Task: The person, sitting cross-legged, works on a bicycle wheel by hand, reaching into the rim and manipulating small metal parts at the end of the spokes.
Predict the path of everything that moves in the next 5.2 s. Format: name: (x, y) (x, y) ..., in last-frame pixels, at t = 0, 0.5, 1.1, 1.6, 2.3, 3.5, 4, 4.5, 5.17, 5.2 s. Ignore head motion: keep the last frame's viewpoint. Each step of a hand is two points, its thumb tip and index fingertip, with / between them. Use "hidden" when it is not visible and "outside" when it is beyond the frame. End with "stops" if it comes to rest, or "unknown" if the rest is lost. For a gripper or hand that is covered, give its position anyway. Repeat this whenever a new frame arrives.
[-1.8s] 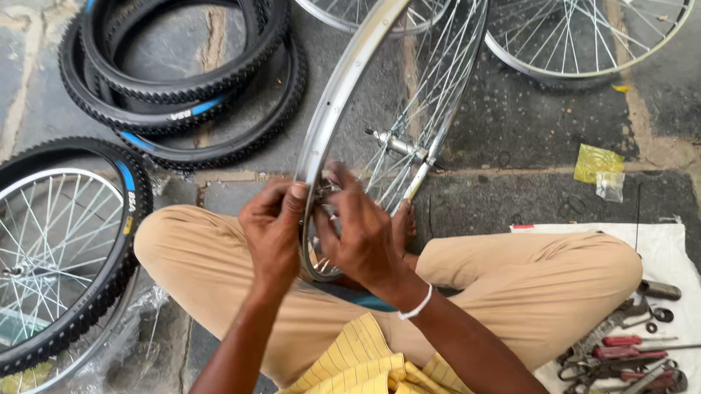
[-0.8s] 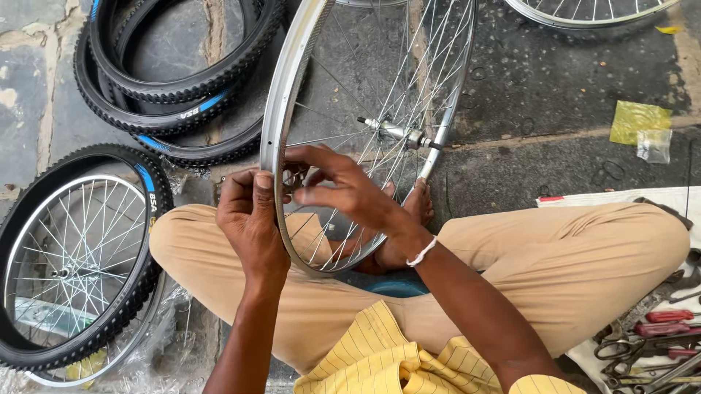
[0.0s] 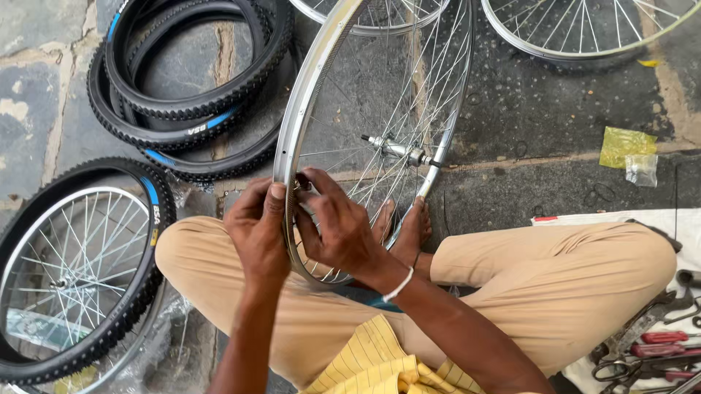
silver spoked bicycle wheel without tire: (392, 146) (390, 155) (390, 146) (387, 143) (385, 147) (398, 144) (398, 148) (382, 179) (379, 150) (380, 149)
small round metal spoke wrench: (301, 186) (329, 174) (313, 193) (305, 193) (329, 186) (326, 192) (325, 190) (322, 214) (368, 172) (362, 177)
left hand: (278, 186)/(288, 180) (268, 146)/(290, 178) (291, 196)/(303, 200) (287, 189)/(301, 183) (296, 189)/(305, 178) (296, 188)/(295, 217) (295, 197)/(302, 197) (301, 217)/(315, 214) (309, 176)/(310, 211) (309, 184)/(311, 217)
right hand: (301, 203)/(311, 188) (318, 192)/(329, 175) (322, 220)/(313, 186) (306, 213)/(316, 193) (329, 208)/(333, 175) (324, 210)/(322, 172) (315, 209)/(324, 201) (312, 228)/(317, 208) (362, 192)/(371, 167) (359, 193)/(365, 169)

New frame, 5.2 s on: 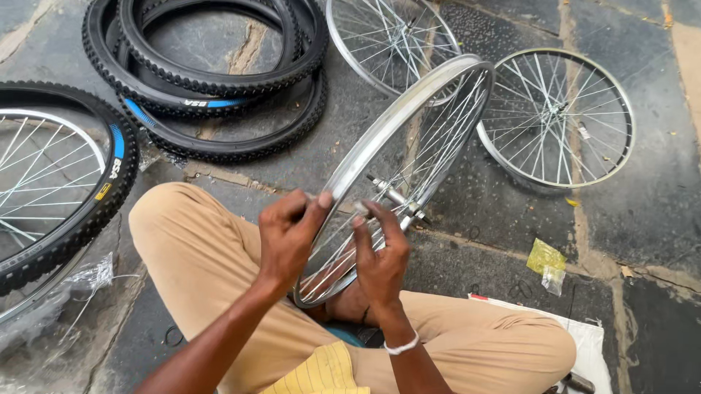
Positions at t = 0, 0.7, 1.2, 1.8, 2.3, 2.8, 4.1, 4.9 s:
small round metal spoke wrench: (363, 208) (334, 217) (339, 217) (348, 195) (333, 198) (341, 185) (333, 208) (339, 210)
left hand: (324, 197)/(307, 227) (318, 210)/(326, 216) (325, 208)/(335, 209) (326, 196)/(319, 217) (319, 197)/(321, 193) (321, 184)/(323, 180) (321, 195)/(332, 188) (329, 190)/(333, 194)
right hand: (356, 220)/(366, 201) (328, 226)/(337, 219) (328, 217)/(347, 209) (345, 208)/(361, 190) (323, 202)/(332, 185) (325, 197)/(341, 193) (334, 212)/(343, 200) (327, 221)/(343, 207)

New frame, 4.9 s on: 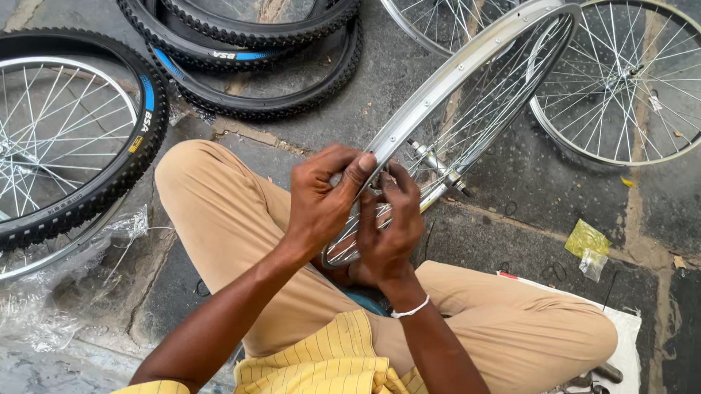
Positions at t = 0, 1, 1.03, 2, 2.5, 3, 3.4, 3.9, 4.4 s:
silver spoked bicycle wheel without tire: (440, 159) (449, 156) (450, 158) (456, 151) (451, 154) (456, 157) stops
small round metal spoke wrench: (379, 183) hidden hidden (405, 169) (369, 186) (376, 174) (381, 169) (380, 183) (377, 162)
left hand: (372, 160)/(375, 164) (376, 167)/(382, 159) (377, 168)/(379, 160) (375, 151)/(349, 183) (351, 168)/(346, 188) (362, 160)/(366, 166) (365, 164)/(375, 172) (367, 166)/(371, 171) (350, 149)/(342, 166)
right hand: (365, 193)/(384, 179) (375, 174)/(398, 176) (375, 173)/(399, 173) (397, 181)/(413, 161) (361, 196)/(357, 173) (362, 180)/(385, 166) (369, 190)/(393, 181) (369, 187)/(388, 177) (371, 172)/(378, 144)

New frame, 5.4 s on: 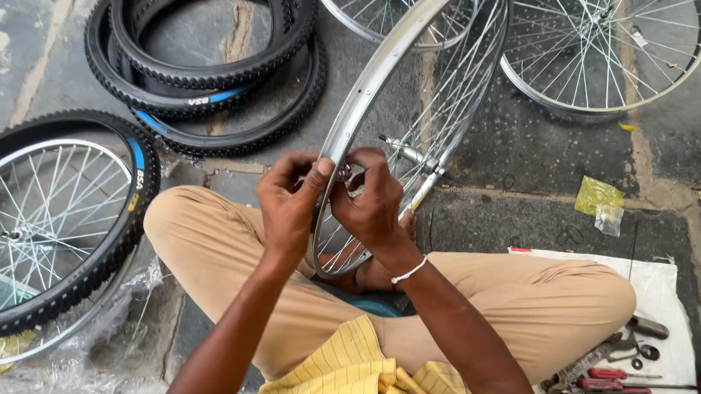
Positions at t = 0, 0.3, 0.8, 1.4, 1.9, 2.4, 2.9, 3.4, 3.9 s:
silver spoked bicycle wheel without tire: (410, 149) (412, 149) (401, 152) (395, 143) (399, 153) (399, 152) (408, 152) (399, 160) (408, 152)
small round metal spoke wrench: (347, 173) (349, 173) (340, 166) (373, 146) (334, 173) (342, 169) (335, 169) (366, 163) (332, 195)
left hand: (324, 166)/(324, 165) (326, 168)/(328, 157) (312, 141)/(320, 146) (323, 122)/(319, 161) (310, 166)/(318, 171) (309, 161)/(314, 159) (311, 161)/(318, 162) (330, 124)/(312, 169) (310, 190)/(310, 197)
right hand: (330, 172)/(351, 154) (334, 168)/(353, 154) (322, 183)/(347, 169) (362, 163)/(376, 140) (323, 193)/(320, 159) (341, 173)/(340, 161) (328, 167)/(343, 161) (352, 178)/(368, 158) (326, 215)/(318, 182)

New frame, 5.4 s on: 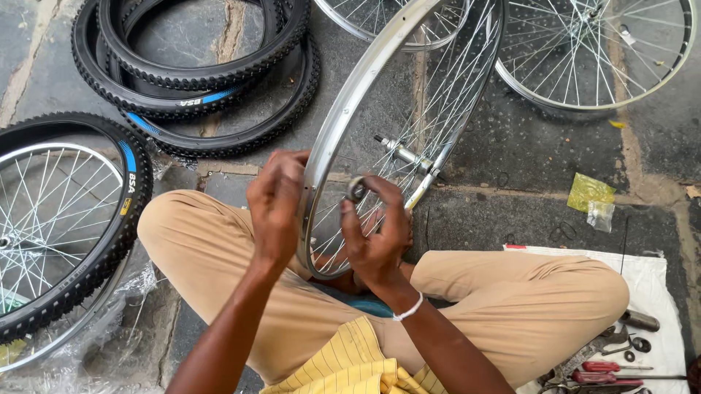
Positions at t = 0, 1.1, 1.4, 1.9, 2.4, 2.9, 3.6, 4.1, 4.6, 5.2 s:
small round metal spoke wrench: (357, 189) (339, 192) (344, 186) (340, 183) (343, 180) (333, 167) (309, 170) (318, 168) (329, 177) (341, 172)
left hand: (293, 164)/(313, 160) (320, 185)/(332, 180) (324, 190)/(336, 186) (316, 187)/(331, 183) (303, 168)/(316, 173) (296, 175)/(298, 204) (285, 168)/(285, 174) (296, 171)/(299, 164) (302, 167)/(304, 167) (303, 165)/(305, 189)
right hand: (348, 202)/(366, 178) (335, 199)/(350, 188) (330, 201)/(350, 186) (328, 196)/(350, 182) (346, 188)/(355, 179) (327, 189)/(335, 159) (304, 191)/(309, 159) (318, 185)/(327, 158) (316, 181)/(332, 165) (342, 187)/(347, 155)

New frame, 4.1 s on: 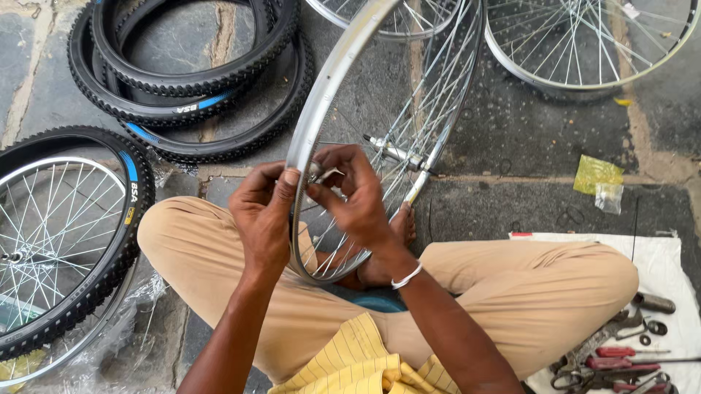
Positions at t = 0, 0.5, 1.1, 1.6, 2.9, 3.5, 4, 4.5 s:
small round metal spoke wrench: (314, 171) (324, 179) (336, 173) (322, 176) (314, 191) (319, 199) (316, 197) (329, 191)
left hand: (292, 175)/(295, 168) (298, 170)/(301, 171) (297, 169)/(302, 192) (303, 167)/(313, 181) (290, 190)/(295, 195) (283, 183)/(305, 189) (291, 189)/(298, 203) (309, 182)/(314, 183)
right hand: (316, 188)/(323, 160) (313, 184)/(326, 167) (338, 188)/(341, 156) (324, 185)/(330, 171) (324, 221)/(315, 177) (311, 216)/(318, 200) (323, 219)/(315, 176) (322, 197)/(339, 176)

